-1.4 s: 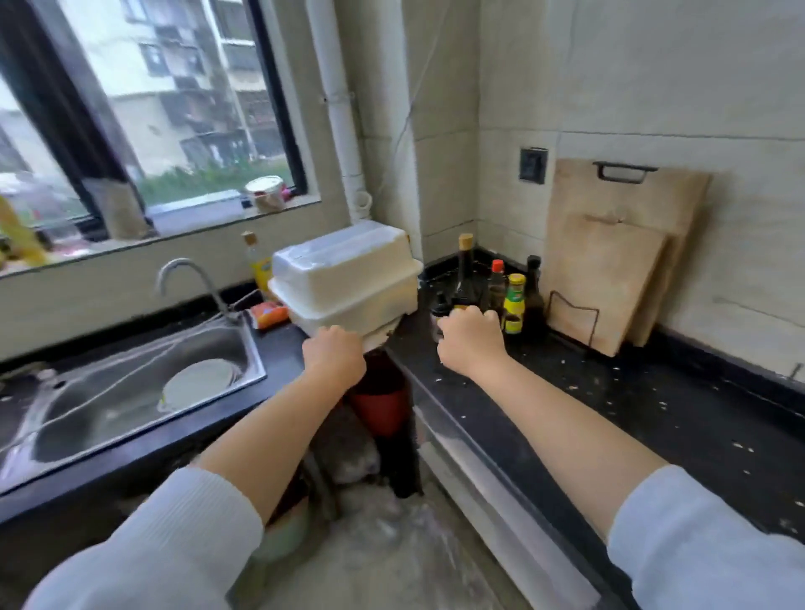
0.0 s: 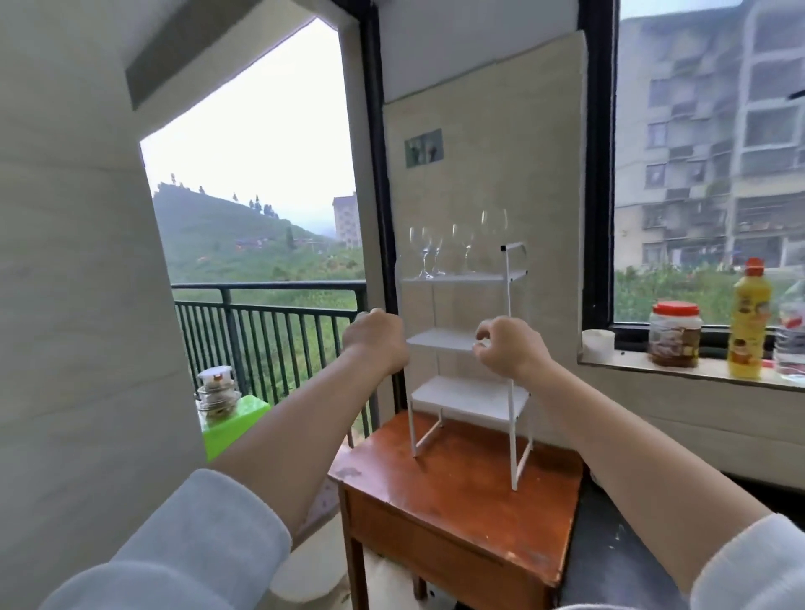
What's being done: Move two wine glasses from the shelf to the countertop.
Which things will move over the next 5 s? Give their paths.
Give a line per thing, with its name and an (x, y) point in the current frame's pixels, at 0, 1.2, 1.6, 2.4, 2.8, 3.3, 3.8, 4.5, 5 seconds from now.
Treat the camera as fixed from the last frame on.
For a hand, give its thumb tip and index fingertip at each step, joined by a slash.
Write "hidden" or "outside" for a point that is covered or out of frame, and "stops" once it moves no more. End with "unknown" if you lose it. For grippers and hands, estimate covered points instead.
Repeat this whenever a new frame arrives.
small clear wine glass: (421, 252) (424, 253) (424, 254) (579, 299) hidden hidden hidden hidden hidden
large clear wine glass: (496, 240) (498, 239) (485, 243) (666, 309) hidden hidden hidden hidden hidden
left hand: (392, 338)/(385, 336) (428, 264)/(422, 260) (431, 261)/(425, 257) (598, 323)/(564, 309) unknown
right hand: (480, 340)/(478, 340) (478, 250)/(487, 252) (473, 252)/(475, 248) (624, 320)/(603, 319) unknown

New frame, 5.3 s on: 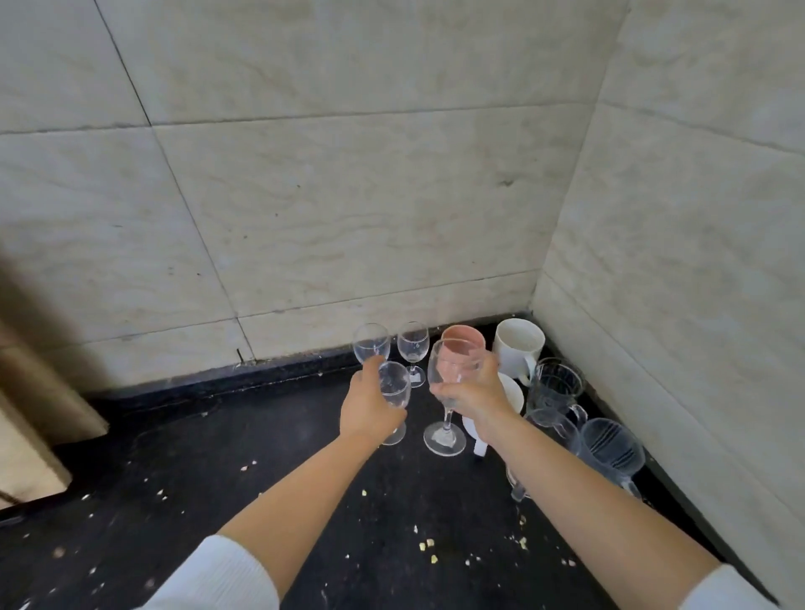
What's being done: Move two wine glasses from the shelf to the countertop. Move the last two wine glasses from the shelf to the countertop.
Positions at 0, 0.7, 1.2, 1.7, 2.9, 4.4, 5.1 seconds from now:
large clear wine glass: (450, 394) (432, 394) (429, 385) (430, 387) hidden hidden hidden
left hand: (402, 406)/(384, 362) (405, 408)/(383, 372) (399, 398)/(373, 365) (378, 384)/(369, 371) unknown
right hand: (431, 389)/(460, 352) (426, 398)/(440, 360) (420, 387)/(438, 351) (424, 358)/(432, 332) unknown

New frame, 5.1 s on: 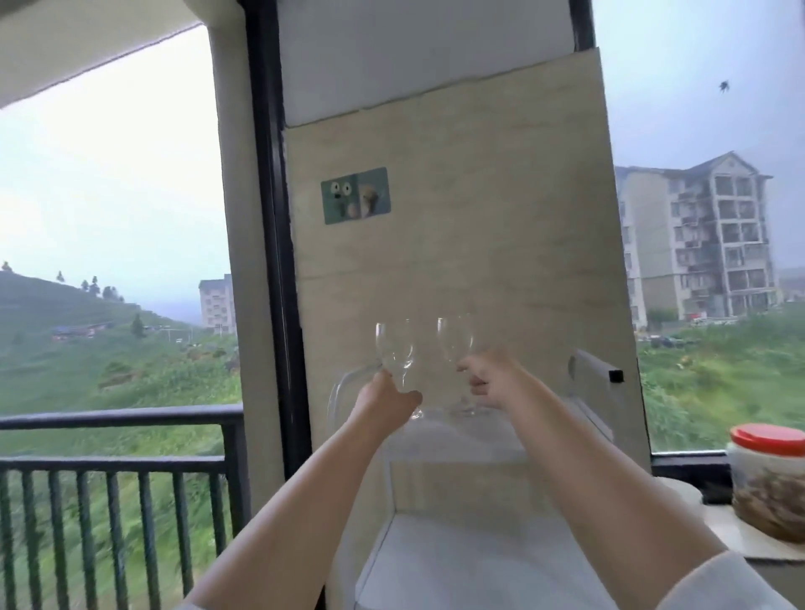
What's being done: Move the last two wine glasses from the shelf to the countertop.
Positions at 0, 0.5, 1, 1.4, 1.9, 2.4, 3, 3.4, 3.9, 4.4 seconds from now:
clear wine glass: (399, 366) (413, 370) (599, 351) hidden hidden hidden hidden hidden hidden hidden
clear wine glass: (460, 362) (480, 364) outside hidden hidden hidden hidden hidden hidden hidden
left hand: (415, 393)/(397, 379) (437, 379)/(427, 375) (653, 377)/(592, 355) unknown
right hand: (458, 376)/(468, 373) (466, 378)/(466, 366) (766, 409)/(793, 376) unknown

